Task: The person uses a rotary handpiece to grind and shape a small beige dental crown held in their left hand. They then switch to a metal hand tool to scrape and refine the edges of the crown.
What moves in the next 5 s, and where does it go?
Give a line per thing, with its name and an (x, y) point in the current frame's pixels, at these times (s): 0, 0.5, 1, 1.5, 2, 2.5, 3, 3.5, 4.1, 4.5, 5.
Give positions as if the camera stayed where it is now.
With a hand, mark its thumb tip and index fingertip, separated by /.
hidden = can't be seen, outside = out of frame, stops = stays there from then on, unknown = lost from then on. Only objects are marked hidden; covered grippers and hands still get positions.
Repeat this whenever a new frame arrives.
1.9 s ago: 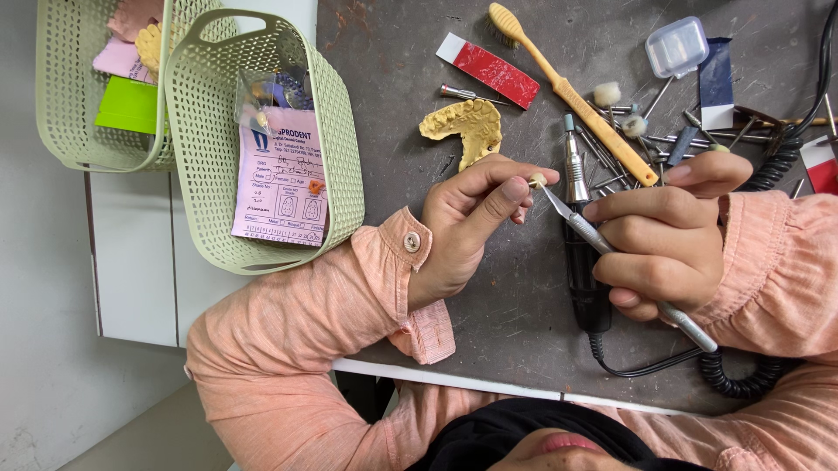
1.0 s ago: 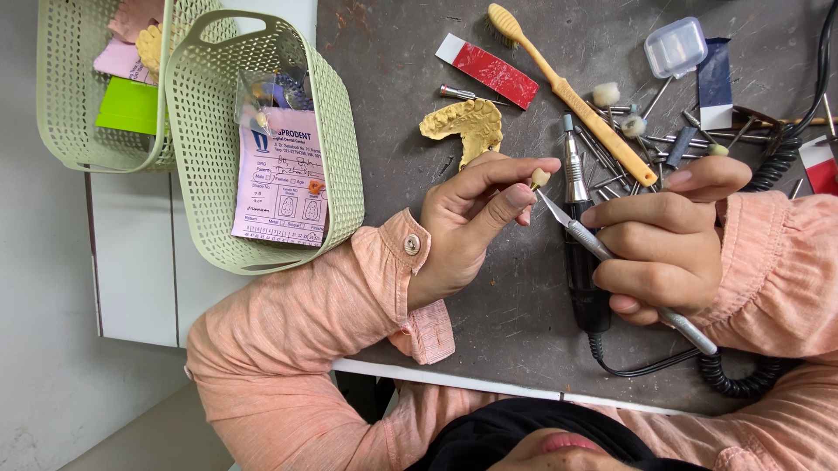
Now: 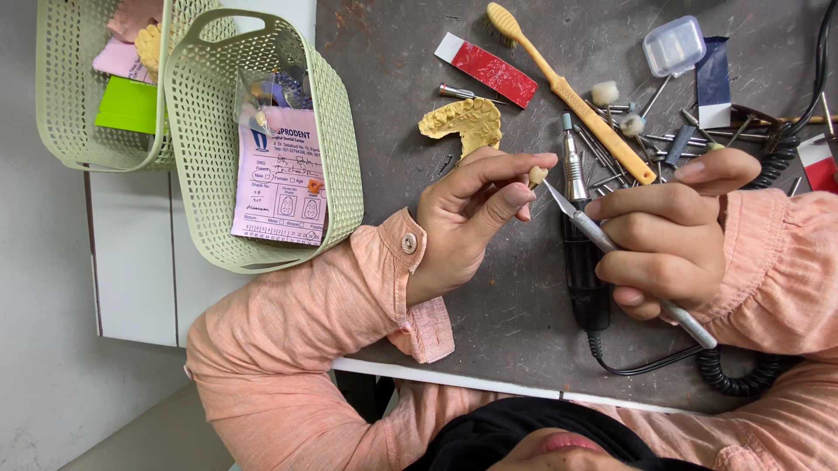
small beige dental crown: (537, 175) (538, 178) (535, 183) (541, 200) stops
silver metal scalpel: (628, 263) (624, 271) (641, 278) (636, 278) (637, 277) (637, 276) (636, 278) (638, 277) (640, 279) stops
left hand: (526, 199)/(544, 171) (526, 200)/(544, 174) (532, 210)/(540, 165) (541, 223)/(545, 181) stops
right hand: (613, 295)/(606, 266) (611, 298)/(601, 270) (638, 313)/(617, 275) (620, 308)/(611, 277) (626, 311)/(612, 277) (633, 303)/(620, 275) (622, 310)/(610, 278) (626, 305)/(615, 277) (633, 308)/(619, 278) (623, 302)/(613, 275) (649, 309)/(624, 278)

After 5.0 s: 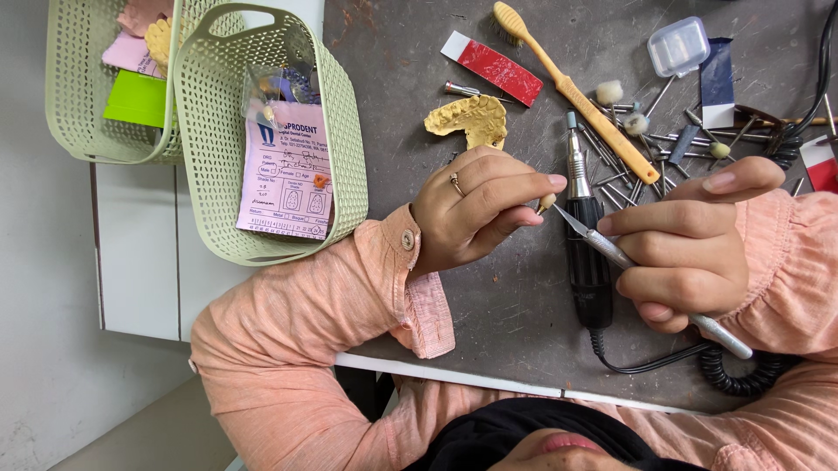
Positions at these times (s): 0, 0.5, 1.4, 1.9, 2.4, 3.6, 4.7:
right hand: (657, 308)/(631, 277) (652, 310)/(630, 278) (633, 303)/(624, 276) (617, 319)/(605, 285) (636, 302)/(627, 276) (650, 300)/(637, 274) (644, 303)/(623, 274)

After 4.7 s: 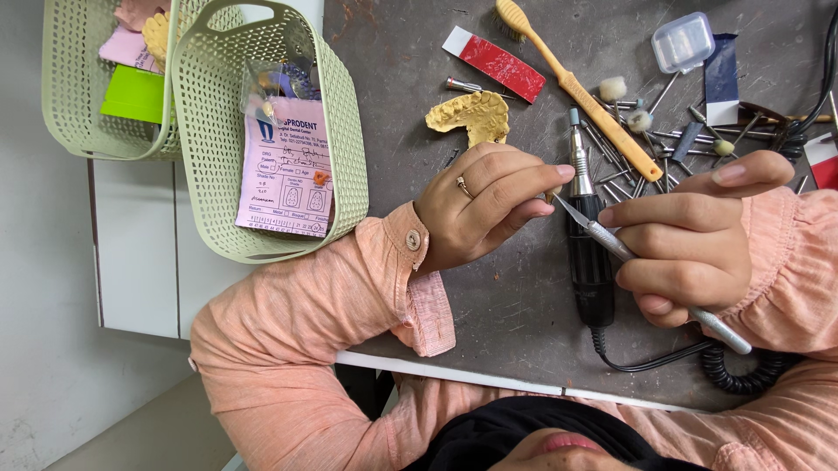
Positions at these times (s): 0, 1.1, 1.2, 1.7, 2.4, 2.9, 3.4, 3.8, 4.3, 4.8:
right hand: (647, 302)/(625, 272) (640, 299)/(624, 272) (644, 299)/(624, 271) (645, 310)/(624, 276) (641, 283)/(627, 259) (641, 284)/(627, 260) (637, 277)/(626, 260) (637, 277)/(624, 259) (644, 283)/(627, 257) (651, 298)/(633, 269)

